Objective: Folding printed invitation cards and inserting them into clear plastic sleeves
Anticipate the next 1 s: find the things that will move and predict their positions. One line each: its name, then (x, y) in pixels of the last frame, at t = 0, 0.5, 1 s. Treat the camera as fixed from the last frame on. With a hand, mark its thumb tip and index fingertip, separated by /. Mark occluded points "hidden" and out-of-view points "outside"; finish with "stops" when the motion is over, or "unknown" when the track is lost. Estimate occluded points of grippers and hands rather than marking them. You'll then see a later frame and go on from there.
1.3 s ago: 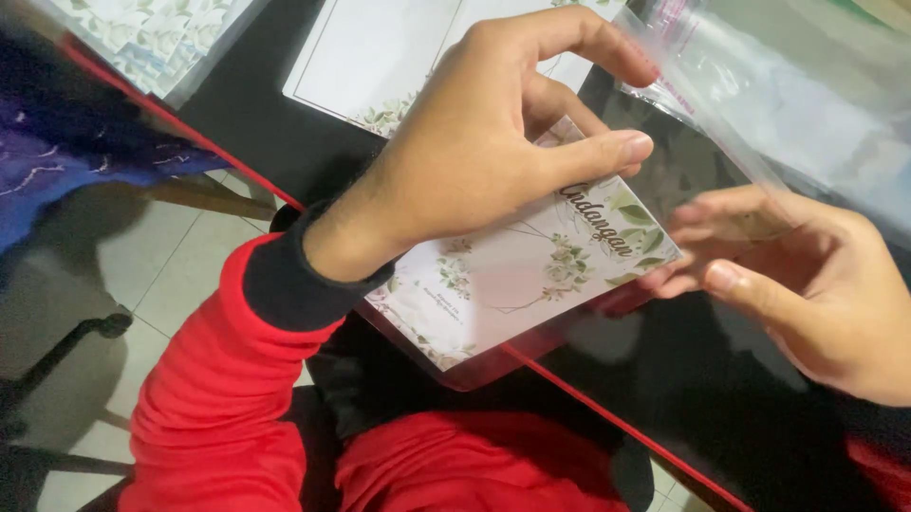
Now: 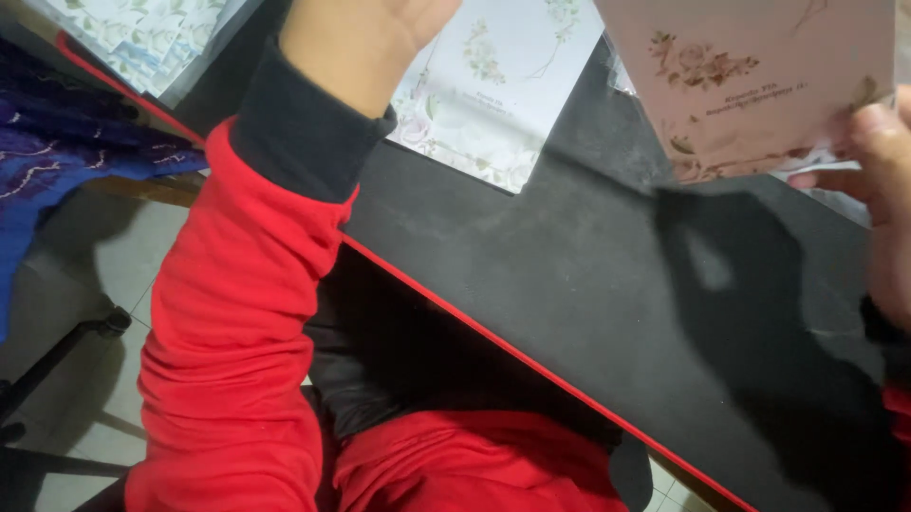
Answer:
folded floral invitation card: (747, 43) (736, 61) (722, 66)
clear plastic sleeve: (754, 36) (743, 54) (751, 58)
left hand: (479, 17)/(509, 35) outside (575, 17)/outside

